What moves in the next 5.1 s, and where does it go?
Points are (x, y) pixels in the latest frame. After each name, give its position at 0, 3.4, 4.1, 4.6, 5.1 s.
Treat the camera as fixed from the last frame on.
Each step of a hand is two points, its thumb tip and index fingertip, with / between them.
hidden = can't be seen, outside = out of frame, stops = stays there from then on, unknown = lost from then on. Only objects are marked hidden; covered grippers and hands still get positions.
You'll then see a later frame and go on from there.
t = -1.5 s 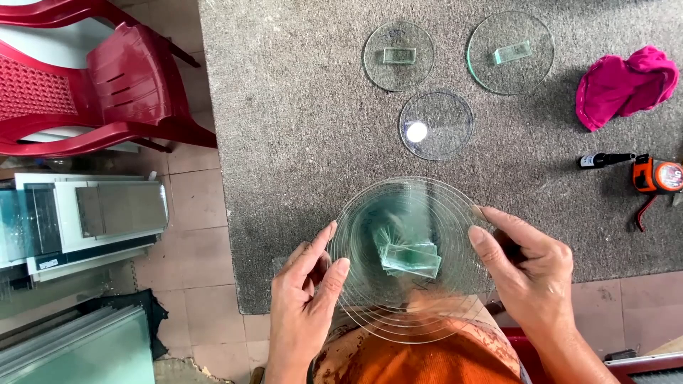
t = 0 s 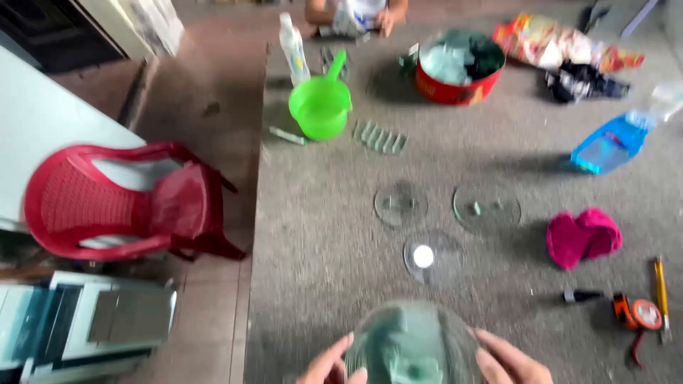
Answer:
stack of round glass discs: (414, 357) (416, 363) outside stops
right hand: (479, 354)/(470, 335) (497, 366)/(474, 342) (492, 377)/(476, 342) (488, 375)/(479, 341) (485, 374)/(476, 343)

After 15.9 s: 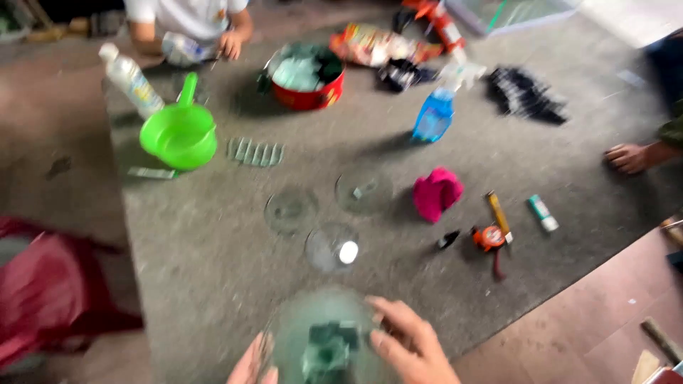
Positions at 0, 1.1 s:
stack of round glass discs: (326, 343) (322, 361)

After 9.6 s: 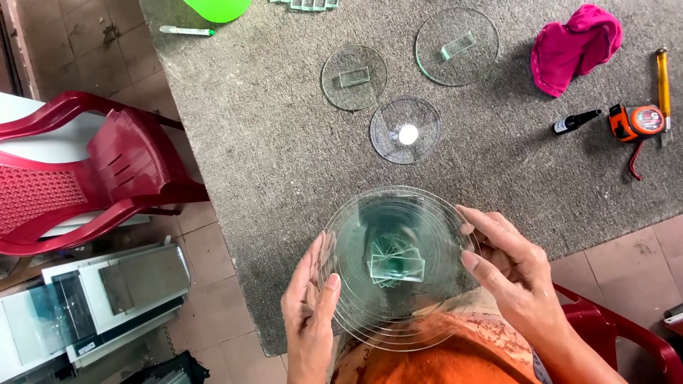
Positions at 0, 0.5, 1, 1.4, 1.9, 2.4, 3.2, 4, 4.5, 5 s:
stack of round glass discs: (396, 268) (396, 267) (395, 268) (397, 268) (398, 267) (398, 268) (399, 268) (385, 237) (390, 215) (391, 248)
right hand: (464, 256)/(458, 208) (464, 256)/(458, 209) (463, 258)/(458, 209) (465, 256)/(458, 208) (467, 256)/(460, 207) (467, 256)/(459, 209) (469, 254)/(461, 210) (439, 252)/(440, 225) (439, 239)/(443, 209) (462, 254)/(447, 219)

